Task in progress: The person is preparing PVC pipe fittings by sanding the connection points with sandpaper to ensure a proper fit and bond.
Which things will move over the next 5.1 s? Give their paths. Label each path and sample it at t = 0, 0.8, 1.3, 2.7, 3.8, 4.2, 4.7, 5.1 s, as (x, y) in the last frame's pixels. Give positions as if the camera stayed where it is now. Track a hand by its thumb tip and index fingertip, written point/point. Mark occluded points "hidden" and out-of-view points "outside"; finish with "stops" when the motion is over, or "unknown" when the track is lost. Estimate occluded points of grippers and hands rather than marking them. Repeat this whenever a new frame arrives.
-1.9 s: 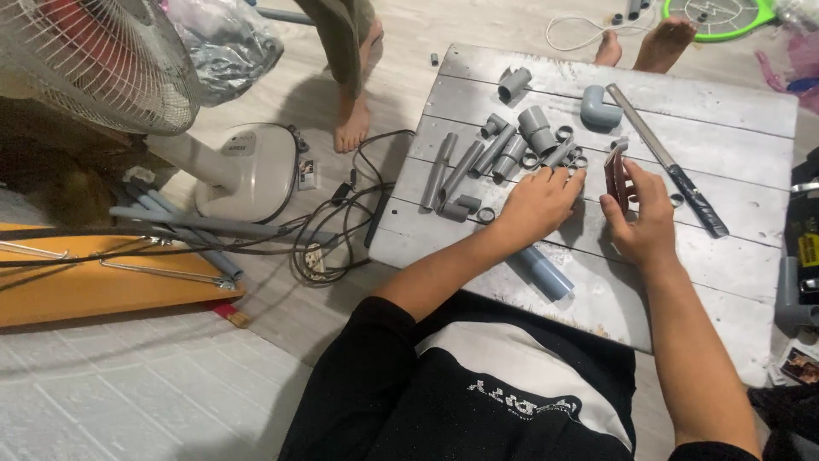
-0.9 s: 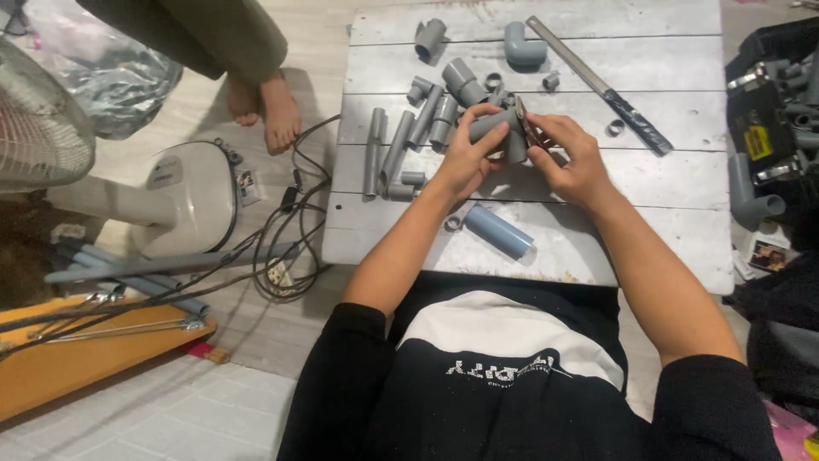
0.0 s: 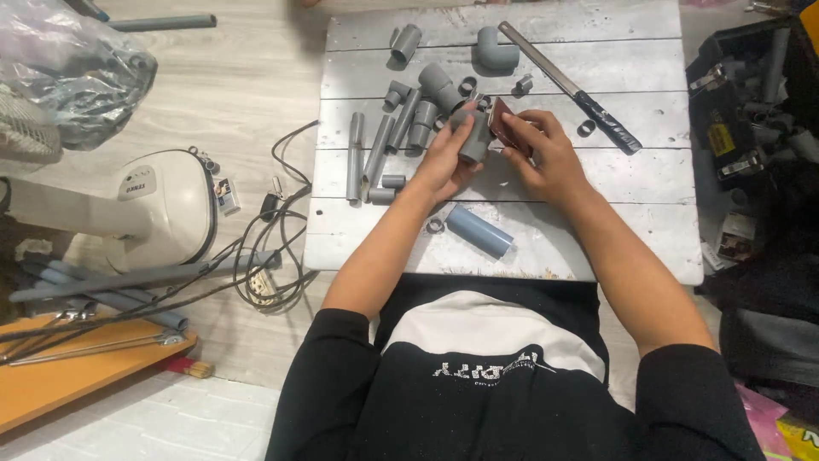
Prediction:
gray PVC elbow-shaped fitting: (472, 132) (478, 120) (489, 136) (484, 142) (489, 136) (484, 125) (484, 118) (493, 125)
folded reddish-brown sandpaper: (503, 125) (506, 129) (517, 123) (506, 128) (514, 120) (514, 121) (525, 121) (524, 115)
left hand: (471, 114)/(475, 105) (496, 155)/(487, 118) (483, 128)/(481, 135) (502, 154)/(495, 122) (497, 140)/(483, 115) (483, 122)/(471, 103) (491, 140)/(471, 104) (488, 132)/(487, 98)
right hand: (503, 150)/(501, 112) (500, 150)/(501, 118) (511, 142)/(515, 104) (515, 144)/(502, 119) (516, 142)/(510, 110) (507, 146)/(509, 107) (517, 136)/(523, 96) (514, 135)/(521, 91)

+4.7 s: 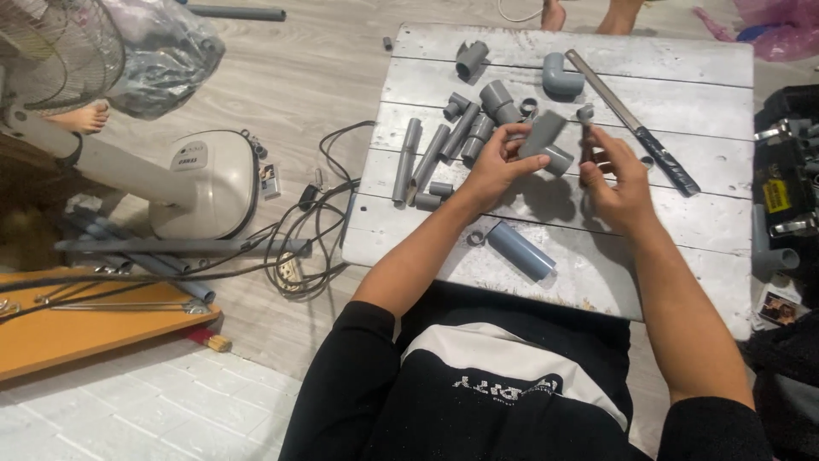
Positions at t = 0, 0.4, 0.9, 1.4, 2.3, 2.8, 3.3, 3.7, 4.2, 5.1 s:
folded reddish-brown sandpaper: (587, 149) (588, 143) (572, 148) (560, 156) (567, 154) (566, 154) (569, 151) (568, 149) (565, 160) (568, 153)
left hand: (548, 163)/(532, 126) (547, 155)/(549, 122) (534, 139)/(534, 116) (547, 150)/(529, 127) (534, 140)/(538, 137) (546, 148)/(541, 137) (538, 148)/(536, 137) (535, 142)/(536, 134) (537, 146)/(539, 139) (547, 157)/(539, 131)
right hand: (577, 162)/(589, 124) (575, 161)/(588, 119) (564, 171)/(572, 133) (553, 181)/(558, 146) (553, 179)/(563, 136) (558, 176)/(566, 137) (558, 176)/(565, 136) (560, 176)/(565, 138) (553, 184)/(557, 146) (563, 179)/(565, 141)

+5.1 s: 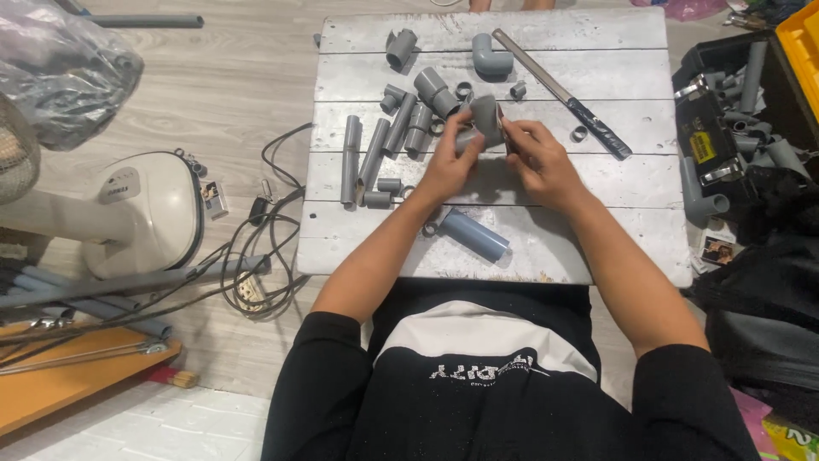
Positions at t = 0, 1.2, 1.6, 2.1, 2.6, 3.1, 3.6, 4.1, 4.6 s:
gray PVC elbow-shaped fitting: (481, 124) (483, 122) (471, 120) (486, 134) (471, 121) (484, 132) (468, 120) (485, 132) (480, 146)
left hand: (486, 139)/(475, 113) (471, 127)/(477, 121) (464, 125)/(468, 124) (483, 139)/(482, 138) (469, 125)/(467, 128) (481, 134)/(477, 135) (465, 122)/(465, 125) (486, 140)/(482, 141) (487, 134)/(486, 142)
right hand: (503, 158)/(499, 121) (504, 155)/(503, 120) (492, 166)/(490, 128) (504, 155)/(503, 119) (492, 163)/(489, 124) (498, 156)/(497, 116) (488, 169)/(483, 128) (503, 156)/(497, 116) (512, 148)/(508, 114)

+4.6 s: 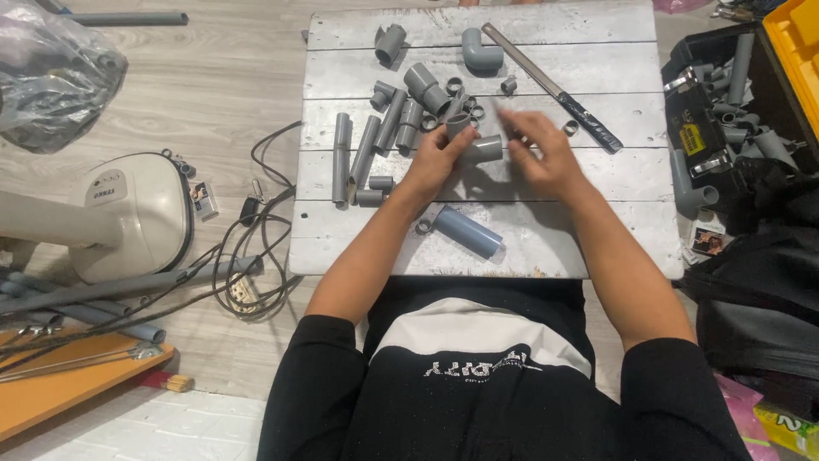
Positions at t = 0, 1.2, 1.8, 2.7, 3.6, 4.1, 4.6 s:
gray PVC elbow-shaped fitting: (471, 141) (461, 122) (461, 121) (474, 127) (463, 123) (463, 138) (467, 120)
left hand: (477, 128)/(477, 136) (472, 127)/(469, 117) (475, 132)/(460, 108) (471, 127)/(466, 110) (465, 126)/(446, 93) (486, 152)/(472, 121) (471, 131)/(448, 101)
right hand: (503, 142)/(497, 108) (489, 155)/(491, 120) (488, 147)/(489, 113) (495, 145)/(504, 101) (489, 151)/(496, 108) stops

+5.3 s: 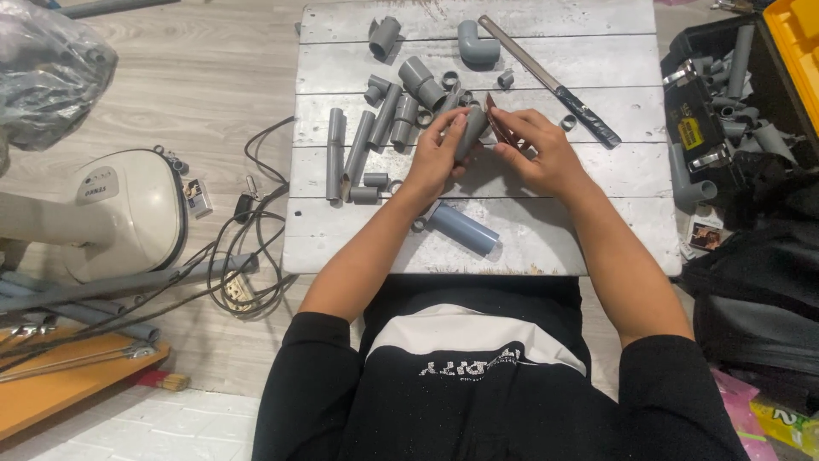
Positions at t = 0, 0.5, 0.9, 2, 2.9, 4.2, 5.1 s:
folded reddish-brown sandpaper: (499, 123) (500, 117) (503, 116) (506, 123) (505, 126) (526, 118) (521, 120)
left hand: (460, 115)/(471, 111) (459, 114)/(461, 108) (470, 136)/(451, 116) (473, 137)/(453, 100) (489, 152)/(475, 115) (478, 119)/(473, 112) (456, 108)/(459, 111)
right hand: (491, 148)/(491, 108) (493, 144)/(498, 99) (495, 140)/(502, 96) (495, 151)/(503, 99) (510, 135)/(501, 122) (526, 129)/(528, 96) (512, 136)/(517, 100)

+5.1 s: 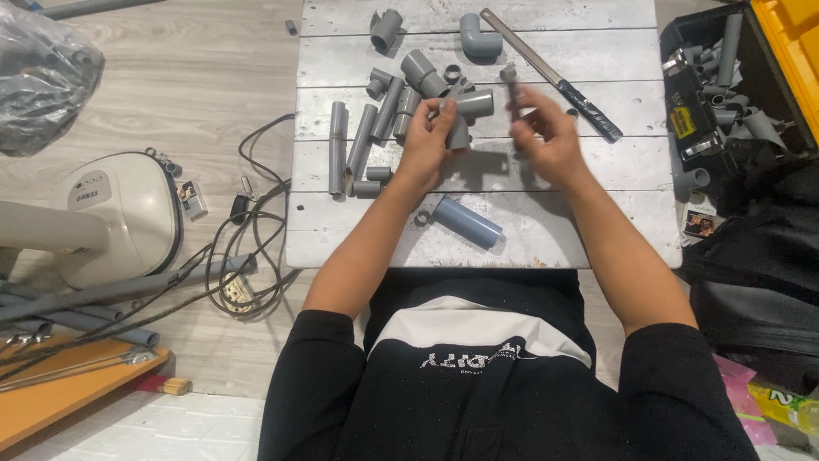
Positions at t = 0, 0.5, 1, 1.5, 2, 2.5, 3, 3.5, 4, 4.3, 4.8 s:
gray PVC elbow-shaped fitting: (466, 114) (460, 114) (461, 113) (468, 128) (462, 131) (462, 129) (462, 118) (467, 114) (467, 109) (461, 107) (459, 135)
folded reddish-brown sandpaper: (516, 113) (497, 116) (522, 107) (511, 119) (501, 126) (501, 121) (518, 108) (510, 104) (519, 94) (496, 112) (523, 99)
left hand: (450, 101)/(453, 104) (438, 95)/(452, 103) (451, 107)/(452, 84) (485, 143)/(468, 113) (479, 145)/(464, 117) (478, 139)/(461, 116) (481, 133)/(454, 112) (448, 109)/(463, 122) (445, 103)/(457, 117) (448, 99)/(454, 117) (460, 107)/(461, 114)
right hand: (507, 129)/(512, 92) (489, 141)/(493, 103) (521, 134)/(523, 93) (505, 139)/(505, 109) (494, 146)/(494, 117) (493, 142)/(495, 112) (507, 128)/(516, 96) (504, 130)/(505, 92) (516, 120)/(517, 87) (491, 138)/(490, 106) (513, 121)/(519, 88)

